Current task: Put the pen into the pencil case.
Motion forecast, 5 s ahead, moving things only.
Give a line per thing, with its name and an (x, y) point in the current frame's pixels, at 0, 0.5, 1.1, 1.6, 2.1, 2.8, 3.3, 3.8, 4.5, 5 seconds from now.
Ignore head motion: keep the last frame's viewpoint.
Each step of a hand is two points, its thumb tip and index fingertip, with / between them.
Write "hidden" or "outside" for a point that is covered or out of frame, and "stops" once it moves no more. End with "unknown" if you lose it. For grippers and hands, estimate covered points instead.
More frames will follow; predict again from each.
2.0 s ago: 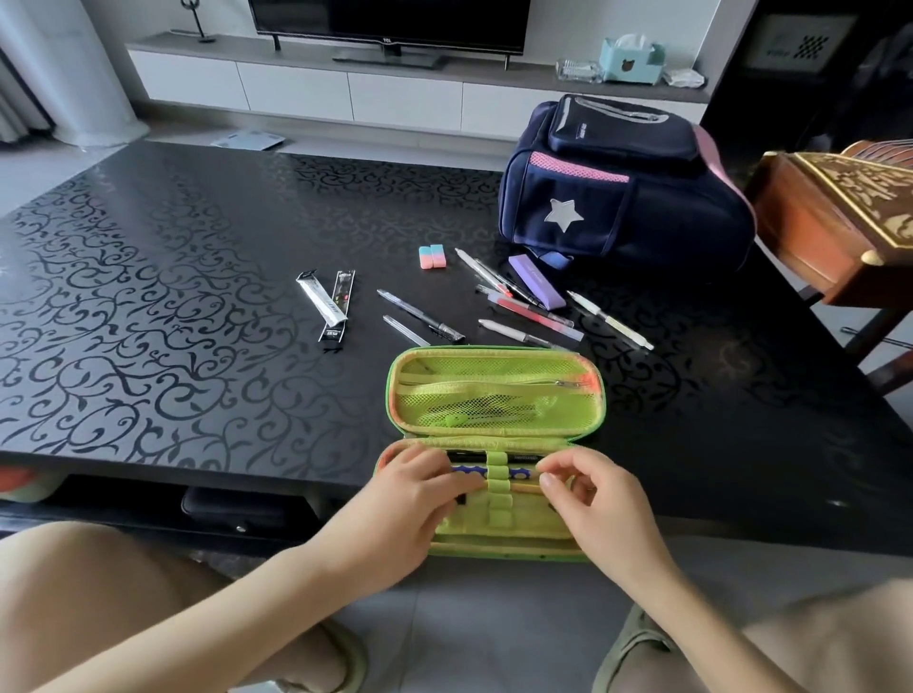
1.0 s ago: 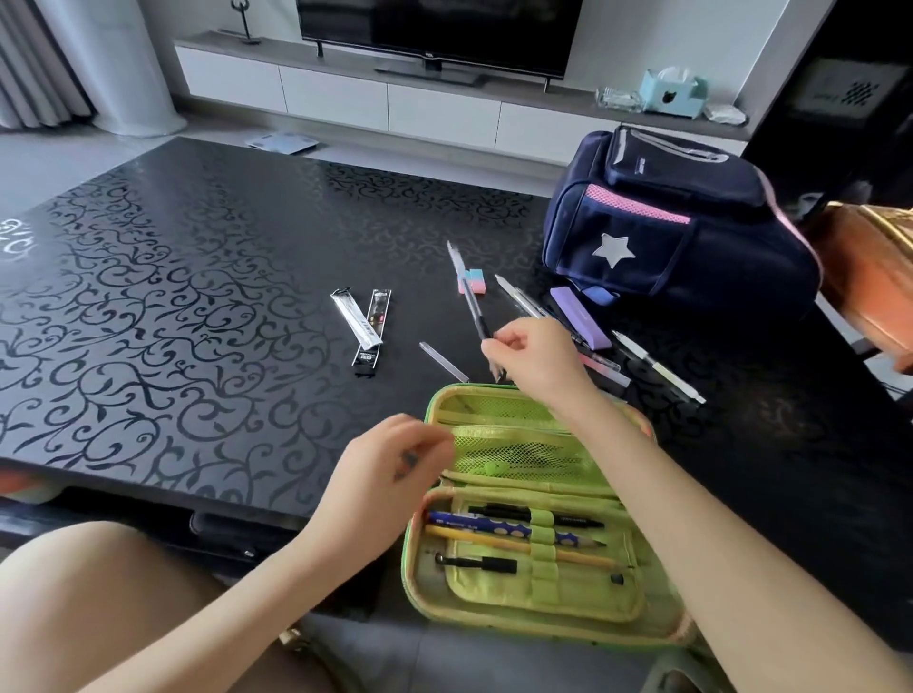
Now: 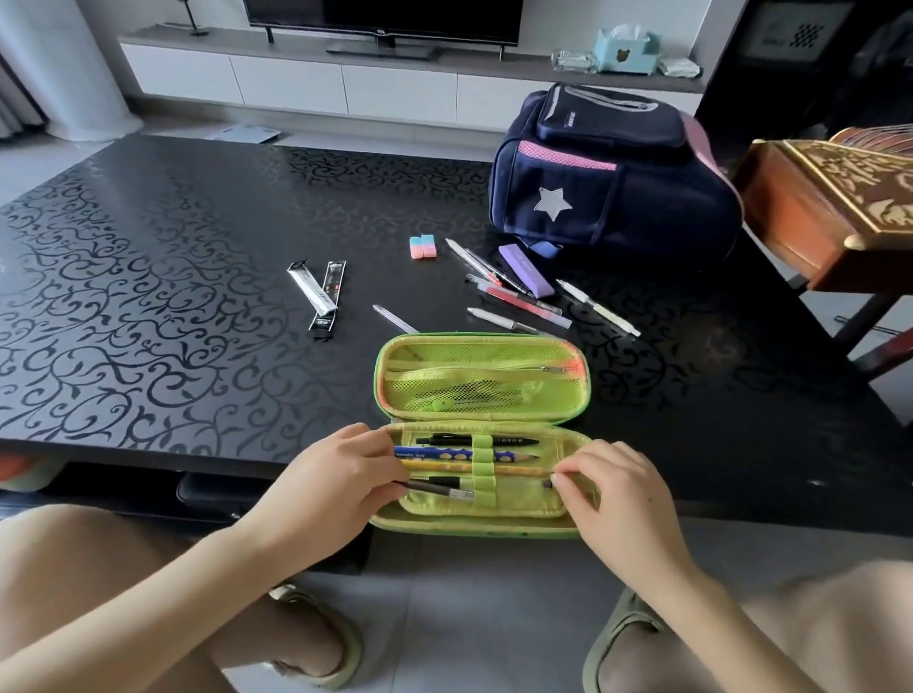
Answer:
clear gel pen with black grip: (442, 490) (490, 499) (462, 501) stops
white and cream pen: (599, 309) (599, 309) (595, 308) (509, 324) (500, 324) (438, 490) (449, 491) (447, 485) hidden hidden
white pen with silver tip: (506, 321) (506, 321) (506, 321) (506, 321) (495, 309) (429, 477) (457, 517) stops
translucent gray pen: (398, 320) (398, 320) (398, 320) (398, 320) (398, 320) (398, 320) (398, 320) (398, 320) (425, 289) (504, 290)
red gel pen: (525, 304) (525, 304) (525, 304) (525, 304) (525, 304) (525, 304) (525, 304) (525, 304) (525, 304) (509, 290)
left hand: (410, 485)/(404, 494) (475, 511)/(468, 504) (436, 411)/(430, 416) (408, 355)/(403, 365) (404, 398)/(398, 406) (362, 440)/(366, 444) (398, 471)/(409, 477) (368, 406)/(373, 413) (357, 289)/(359, 295) (423, 281)/(426, 285)
right hand: (557, 481)/(557, 482) (534, 480)/(534, 476) (607, 319)/(623, 310) (525, 316)/(534, 328) (520, 336)/(533, 319) (484, 473)/(470, 476) (482, 482)/(474, 474) (464, 473)/(459, 445) (431, 298)/(449, 306) (515, 304)/(530, 295)

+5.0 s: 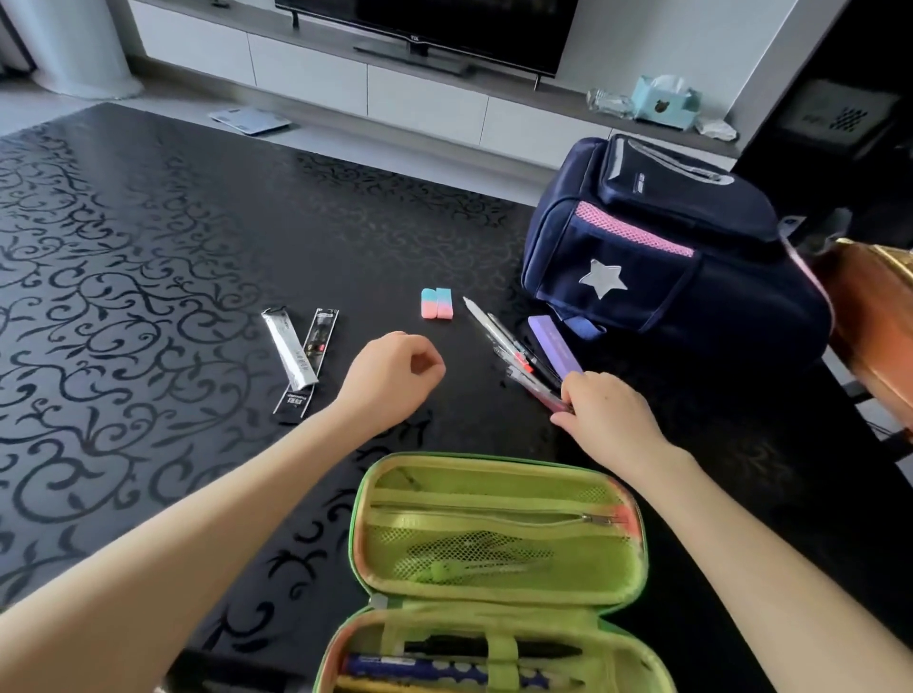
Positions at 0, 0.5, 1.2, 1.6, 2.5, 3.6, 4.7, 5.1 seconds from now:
translucent gray pen: (535, 383) (524, 379) (438, 648) (452, 675) (452, 675) (452, 675) hidden hidden
red gel pen: (549, 399) (545, 396) outside outside stops
black pens: (536, 366) (536, 366) (536, 366) (541, 384) (608, 450) (639, 465) (471, 623) (471, 623)
white pen with red tip: (496, 333) (496, 333) (496, 333) (496, 333) (528, 377) (531, 436) (433, 661) (437, 671)
left hand: (436, 364)/(439, 368) (393, 396)/(396, 404) (410, 609)/(399, 614) (416, 472)/(407, 474) (482, 332)/(493, 332) (477, 465)/(478, 460) (388, 614)/(414, 621) outside/(409, 661)
right hand: (548, 405)/(567, 396) (561, 395)/(565, 397) (461, 691)/(464, 676) (558, 411)/(561, 402) (603, 469)/(638, 473) (654, 497)/(676, 509) (491, 652)/(485, 612) (493, 644)/(471, 583)

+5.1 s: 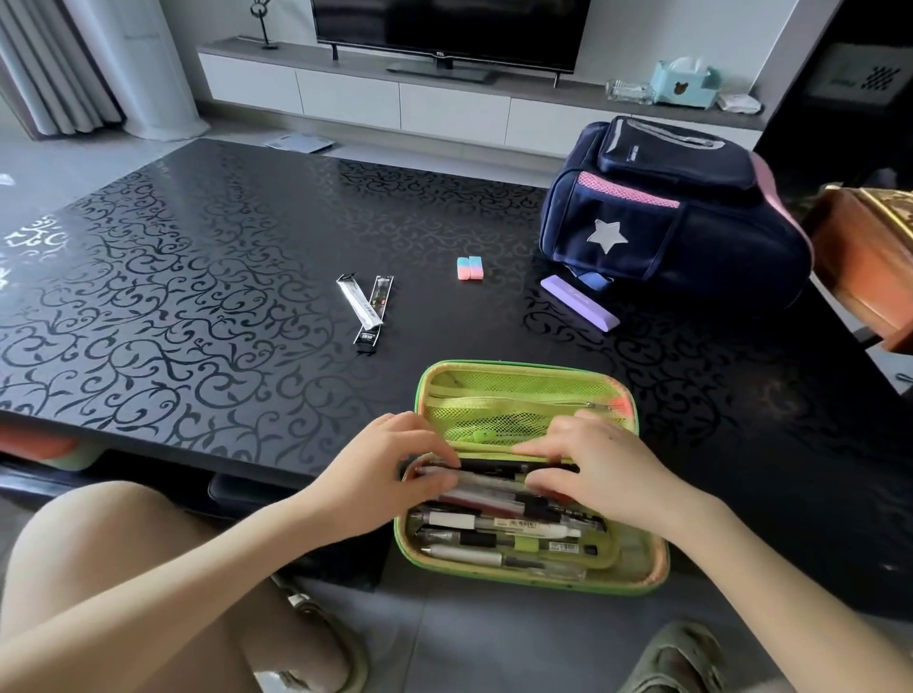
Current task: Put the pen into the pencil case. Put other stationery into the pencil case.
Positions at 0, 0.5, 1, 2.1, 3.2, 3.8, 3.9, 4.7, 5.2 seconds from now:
green pencil case: (528, 472) (528, 472) (528, 472) (528, 472) (528, 472) (528, 472) (528, 472) (520, 469) (517, 438)
black pens: (502, 469) (492, 469) (522, 440) (505, 457) stops
white pen with red tip: (478, 480) (493, 484) (505, 408) stops
pen refill packets: (367, 307) (367, 307) (367, 307) (368, 305) (475, 334) (544, 365) (545, 381) (532, 364) (532, 364)
long purple box: (579, 303) (579, 303) (579, 303) (579, 303) (579, 303) (579, 303) (579, 303) (578, 302) (559, 292)
left hand: (460, 479)/(459, 470) (470, 517)/(464, 502) (466, 552)/(456, 543) (397, 333)/(386, 346) (452, 329)/(462, 334) (526, 392)/(518, 383) (521, 407)/(510, 406) (515, 377)/(503, 387) (509, 351)/(497, 363)
right hand: (515, 463)/(500, 434) (511, 461)/(505, 450) (543, 437)/(544, 438) (516, 339)/(517, 349) (519, 350)/(521, 311) (573, 368)/(565, 367) (561, 380)/(555, 379) (613, 306)/(604, 310) (582, 308)/(579, 293)

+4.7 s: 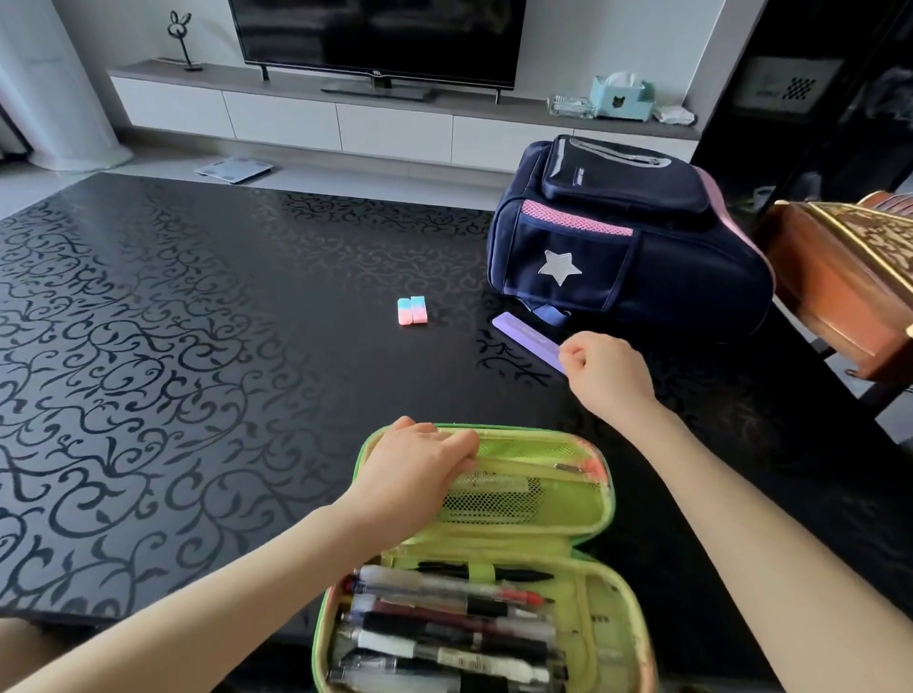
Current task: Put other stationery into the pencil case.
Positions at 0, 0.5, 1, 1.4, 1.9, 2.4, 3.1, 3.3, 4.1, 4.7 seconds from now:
green pencil case: (482, 560) (475, 518) (476, 523) (474, 525) (472, 525) (473, 524) (470, 521) (475, 521) (466, 503) (460, 495)
long purple box: (535, 343) (512, 333) (482, 434) (497, 440) hidden hidden hidden hidden hidden hidden
left hand: (466, 452)/(453, 465) (457, 423)/(444, 436) (433, 421)/(454, 435) (460, 434)/(455, 442) (454, 412)/(465, 416) (449, 411)/(454, 415) (492, 441)/(477, 438) (501, 421)/(490, 431) (367, 401)/(338, 428) (341, 365)/(345, 382)
right hand: (573, 351)/(564, 353) (539, 355)/(534, 336) (504, 424)/(488, 434) (525, 429)/(533, 427) (540, 426)/(542, 429) (547, 414)/(542, 409) (500, 405)/(506, 391) (503, 406)/(512, 398) (568, 406)/(557, 390) (401, 315)/(413, 290)

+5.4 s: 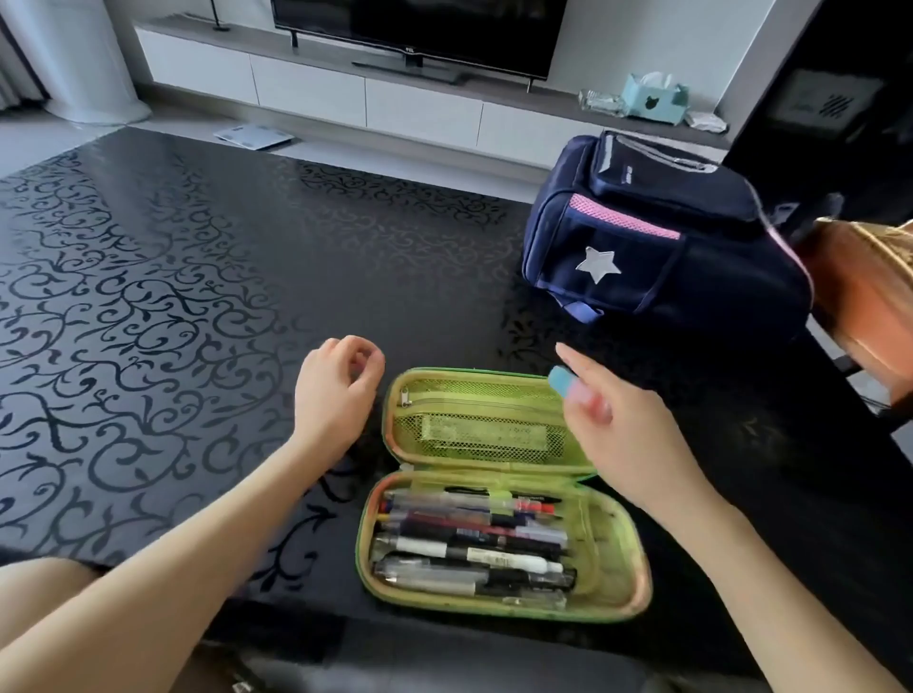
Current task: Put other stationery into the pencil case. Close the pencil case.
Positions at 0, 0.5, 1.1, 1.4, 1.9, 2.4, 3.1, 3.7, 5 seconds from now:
green pencil case: (499, 490) (499, 490) (499, 490) (499, 490) (499, 490) (496, 478) (516, 503) (500, 492) (499, 495)
pair of pink and blue erasers: (576, 391) (601, 530) (595, 525) (595, 520) (593, 532) (603, 540) hidden hidden hidden
left hand: (381, 352)/(381, 363) (507, 540)/(521, 493) (520, 585)/(531, 558) (539, 573)/(544, 524) (537, 576)/(552, 504) (443, 400)/(421, 347) (450, 572)/(481, 497) (444, 407)/(467, 439) (448, 586)/(451, 601)
right hand: (570, 396)/(546, 343) (598, 557)/(616, 571) (611, 529)/(626, 566) (605, 529)/(638, 580) (616, 537)/(620, 532) (595, 415)/(584, 385) (670, 598)/(627, 547) (513, 572)/(515, 464) (502, 575)/(509, 472)

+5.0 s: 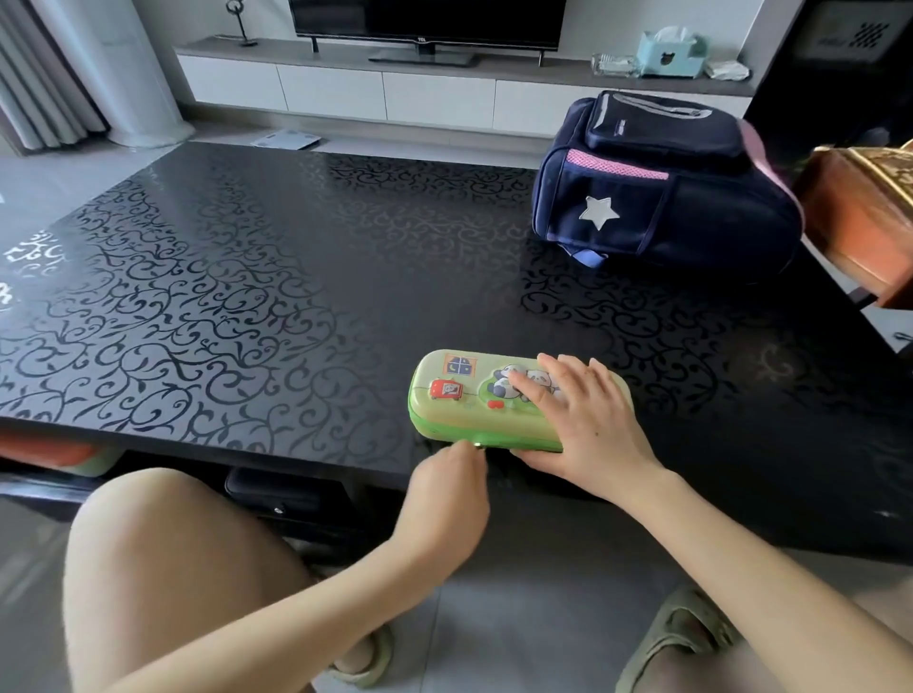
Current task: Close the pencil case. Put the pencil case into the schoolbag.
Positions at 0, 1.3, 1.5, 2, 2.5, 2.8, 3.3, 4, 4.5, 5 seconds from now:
green pencil case: (514, 402) (556, 405) (554, 407) (641, 378) (882, 354) (886, 342) (887, 344) outside stops
navy and pink schoolbag: (665, 186) (665, 186) (665, 186) (665, 186) (665, 186) (663, 182) (628, 189) (543, 270) (546, 270) (551, 271)
left hand: (471, 453)/(475, 467) (520, 365)/(522, 356) (520, 366)/(523, 358) (533, 315)/(526, 278) (726, 252)/(761, 208) (736, 242)/(796, 195) (675, 238)/(701, 218) (441, 255)/(424, 215) (454, 240)/(447, 213) (453, 246)/(445, 221)
right hand: (514, 449)/(518, 378) (668, 421)/(675, 438) (619, 374)/(624, 382) (629, 459)/(632, 366) (804, 395)/(875, 339) (799, 395)/(873, 339) (802, 395)/(872, 339) (685, 266)/(691, 236) (691, 217)/(687, 225) (667, 246)/(676, 209)

